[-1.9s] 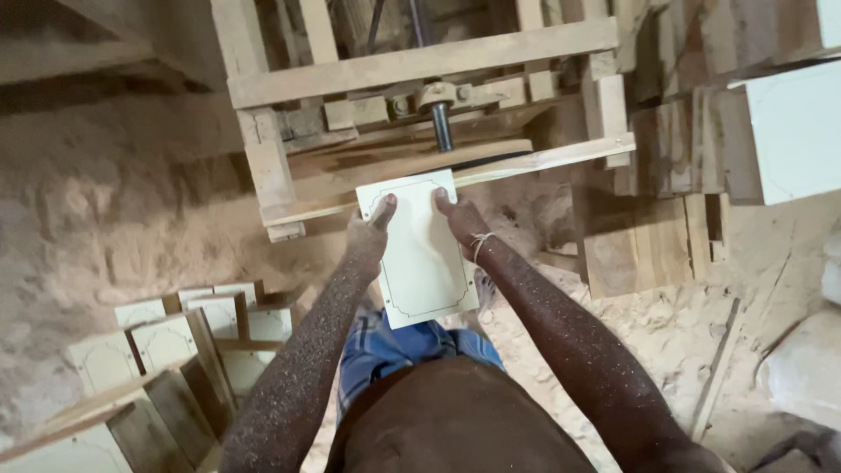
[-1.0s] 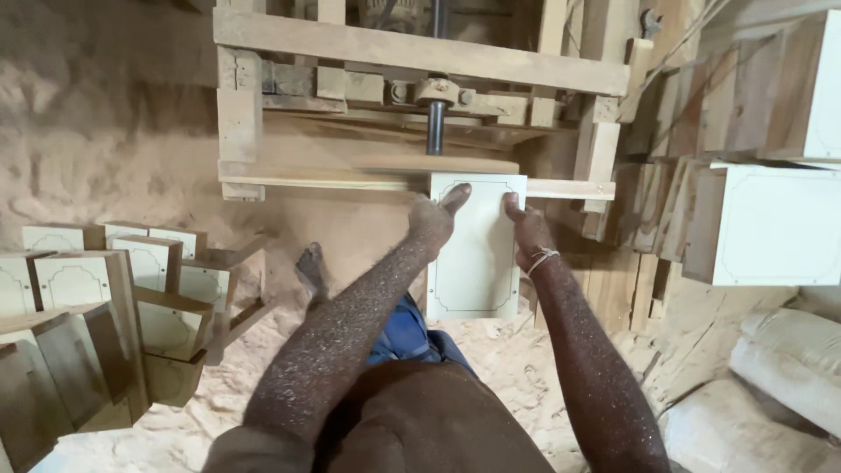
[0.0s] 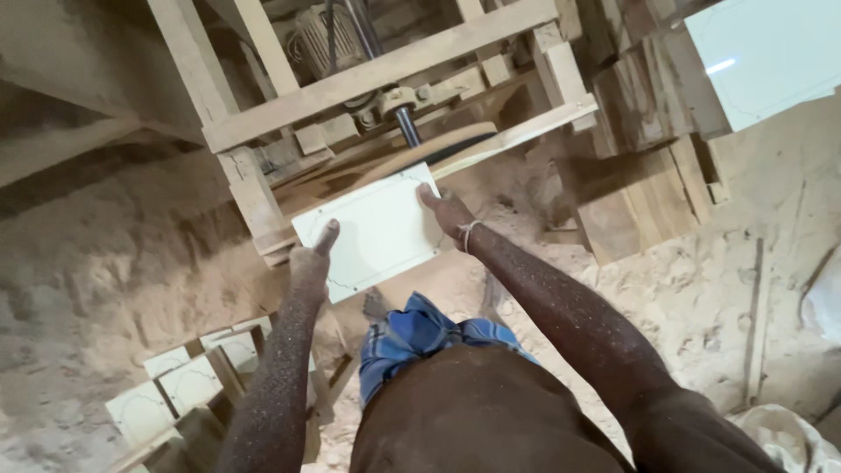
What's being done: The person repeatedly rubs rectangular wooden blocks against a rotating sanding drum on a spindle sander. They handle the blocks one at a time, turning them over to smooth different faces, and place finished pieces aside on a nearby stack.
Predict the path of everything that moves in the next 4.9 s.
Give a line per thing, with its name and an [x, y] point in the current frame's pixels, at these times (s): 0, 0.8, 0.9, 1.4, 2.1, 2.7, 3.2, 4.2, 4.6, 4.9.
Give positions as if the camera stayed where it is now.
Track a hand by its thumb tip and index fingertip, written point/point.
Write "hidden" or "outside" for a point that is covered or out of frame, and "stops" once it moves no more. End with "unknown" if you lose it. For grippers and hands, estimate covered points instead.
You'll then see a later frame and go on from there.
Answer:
white-faced rectangular wooden block: [374, 231] [454, 182] [468, 179] [549, 227] [394, 245] [474, 205] [533, 217] [396, 214] [467, 175] [508, 177]
left hand: [334, 230]/[334, 245] [418, 199]/[410, 209] [434, 192]/[422, 215] [455, 279]/[422, 235] [370, 208]/[373, 217] [462, 178]/[453, 212] [467, 254]/[451, 219] [360, 228]/[360, 237] [430, 200]/[422, 221] [446, 199]/[440, 205]
right hand: [419, 183]/[416, 194] [504, 165]/[509, 177] [519, 154]/[521, 168] [572, 218]/[604, 162] [419, 191]/[422, 202] [508, 162]/[511, 172] [528, 238]/[547, 167] [445, 187]/[453, 202] [514, 158]/[511, 173] [543, 161]/[545, 155]

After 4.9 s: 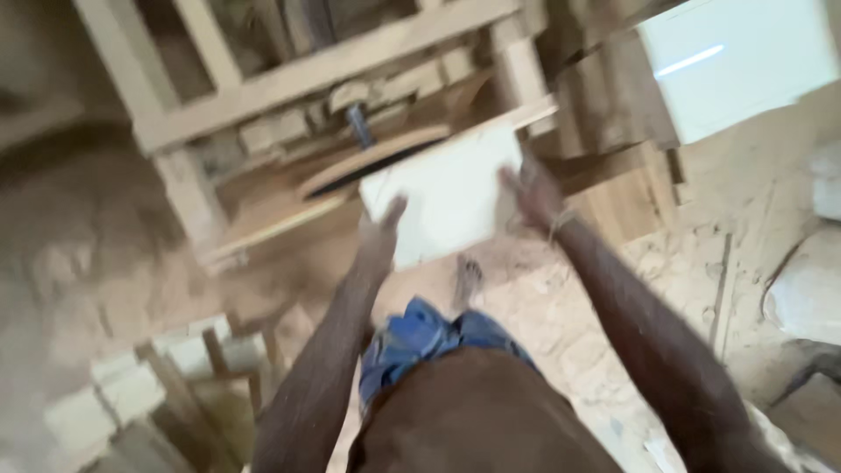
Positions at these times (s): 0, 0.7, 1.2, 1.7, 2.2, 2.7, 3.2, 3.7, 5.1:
white-faced rectangular wooden block: [444, 194] [618, 246] [597, 224] stops
white-faced rectangular wooden block: outside outside outside [128, 465] [311, 341] [368, 254] [377, 251] [470, 209] [353, 234]
left hand: [403, 201]/[401, 205] [350, 333]/[342, 316] [237, 443]/outside outside [320, 395]/[246, 376] [333, 219]/[327, 225] [346, 208]/[335, 227] [443, 162]/[430, 183] [306, 233]/[313, 256]
right hand: [499, 165]/[505, 157] [581, 274]/[570, 273] [508, 251]/[509, 256] [264, 326]/[254, 314] [356, 301]/[346, 284] [375, 195]/[386, 197] [386, 188]/[394, 196] [481, 142]/[488, 152] [409, 190]/[408, 202]

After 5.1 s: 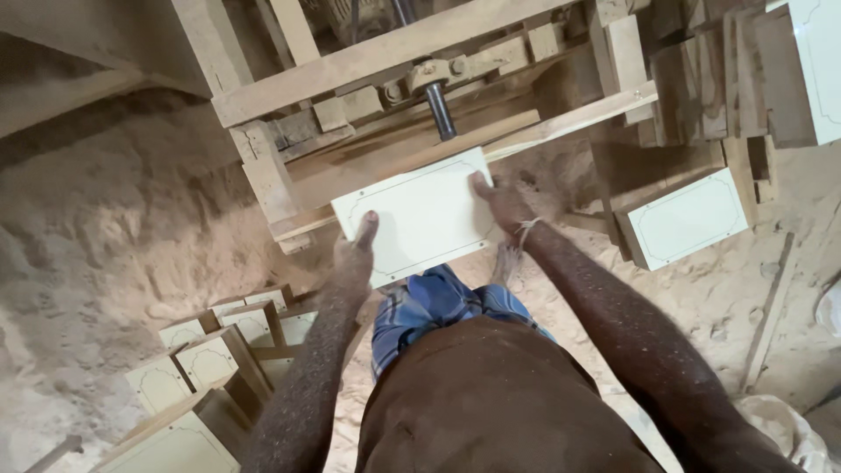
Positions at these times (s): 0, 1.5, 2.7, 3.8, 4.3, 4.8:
white-faced rectangular wooden block: [418, 217] [414, 239] [467, 256] [524, 174] [649, 252] [710, 222]
left hand: [372, 214]/[372, 236] [382, 196]/[364, 213] [456, 274]/[387, 242] [475, 172]/[462, 188] [407, 292]/[410, 293] [347, 364]/[325, 359]
right hand: [476, 174]/[470, 185] [435, 180]/[437, 195] [501, 256]/[520, 202] [574, 129]/[564, 146] [671, 281]/[649, 277] [645, 244]/[627, 244]

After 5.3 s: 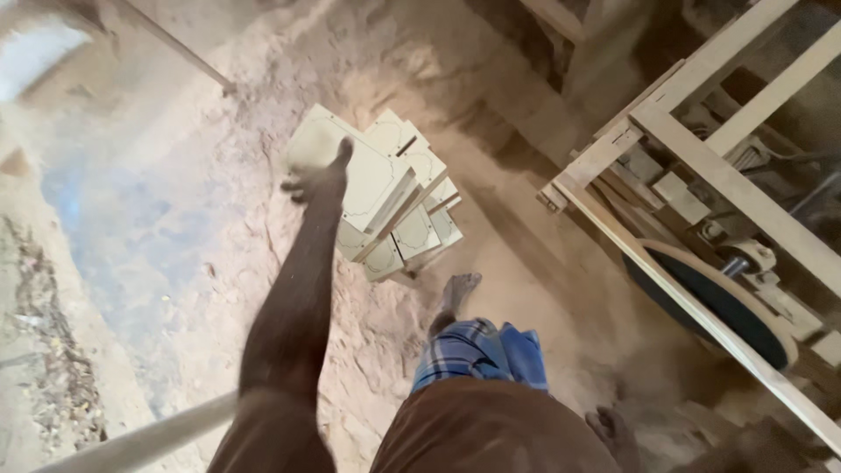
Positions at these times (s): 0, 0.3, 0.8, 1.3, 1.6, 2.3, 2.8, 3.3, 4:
white-faced rectangular wooden block: [338, 163] [331, 154] [579, 324] [577, 300] [593, 324] [683, 394] [595, 287] [603, 288] [688, 362]
left hand: [347, 137]/[282, 168] [373, 136]/[298, 154] [545, 310]/[536, 258] [613, 253]/[570, 246] [619, 278]/[575, 275] [708, 356]/[684, 338] [559, 251]/[548, 219] [577, 248]/[544, 252] [646, 327]/[632, 298]
right hand: [591, 403]/[597, 398] [581, 385]/[592, 377] [608, 363]/[611, 342] [649, 292]/[631, 305] [663, 320]/[645, 331] [749, 400]/[728, 398] [655, 328]/[650, 323] [661, 322]/[636, 327] [748, 415]/[740, 413]

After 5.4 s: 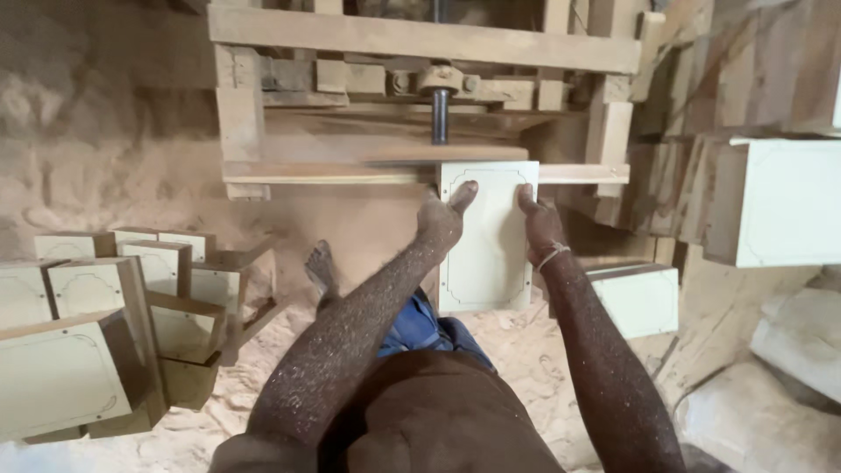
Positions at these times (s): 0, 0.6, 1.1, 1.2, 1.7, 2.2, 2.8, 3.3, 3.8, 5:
white-faced rectangular wooden block: [486, 235] [426, 261] [357, 206] [373, 206] [493, 205] [546, 305] [595, 326] [653, 309] stops
white-faced rectangular wooden block: [59, 378] [59, 378] [59, 378] [59, 378] [59, 378] [59, 378] [59, 378] [59, 378] [24, 373] [380, 239]
left hand: [465, 175]/[439, 189] [392, 272]/[354, 212] [305, 184]/[291, 191] [323, 182]/[308, 191] [442, 183]/[426, 190] [461, 325]/[442, 260] [396, 281]/[385, 242] [258, 329]/[227, 310] [81, 281]/[45, 367] [366, 187]/[358, 206]
right hand: [523, 184]/[519, 196] [439, 280]/[469, 233] [423, 175]/[412, 192] [436, 179]/[429, 195] [555, 177]/[537, 188] [566, 294]/[567, 276] [584, 358]/[568, 349] [533, 307]/[534, 304] [465, 267]/[470, 250] [419, 179]/[414, 192]

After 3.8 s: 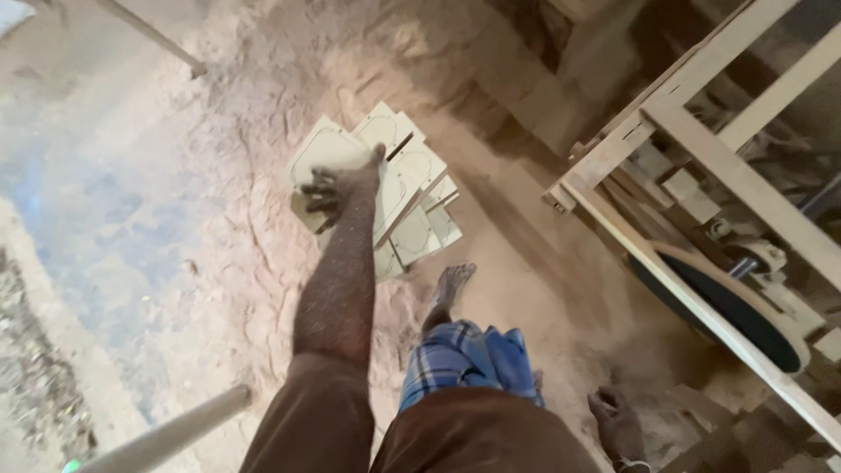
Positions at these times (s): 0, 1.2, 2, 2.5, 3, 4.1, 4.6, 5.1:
white-faced rectangular wooden block: [342, 171] [599, 308] [699, 400] [659, 331] [620, 276] [676, 359] [595, 301] [663, 367]
left hand: [382, 150]/[308, 174] [599, 264]/[565, 269] [704, 359]/[662, 339] [559, 276]/[555, 228] [556, 238]/[571, 229] [599, 356]/[624, 286] [601, 254]/[554, 239] [686, 324]/[643, 319]
right hand: [590, 393]/[600, 385] [643, 296]/[617, 300] [744, 392]/[706, 396] [646, 363]/[671, 356] [640, 316]/[614, 319] [614, 383]/[654, 369] [639, 288]/[610, 291] [709, 360]/[679, 361]

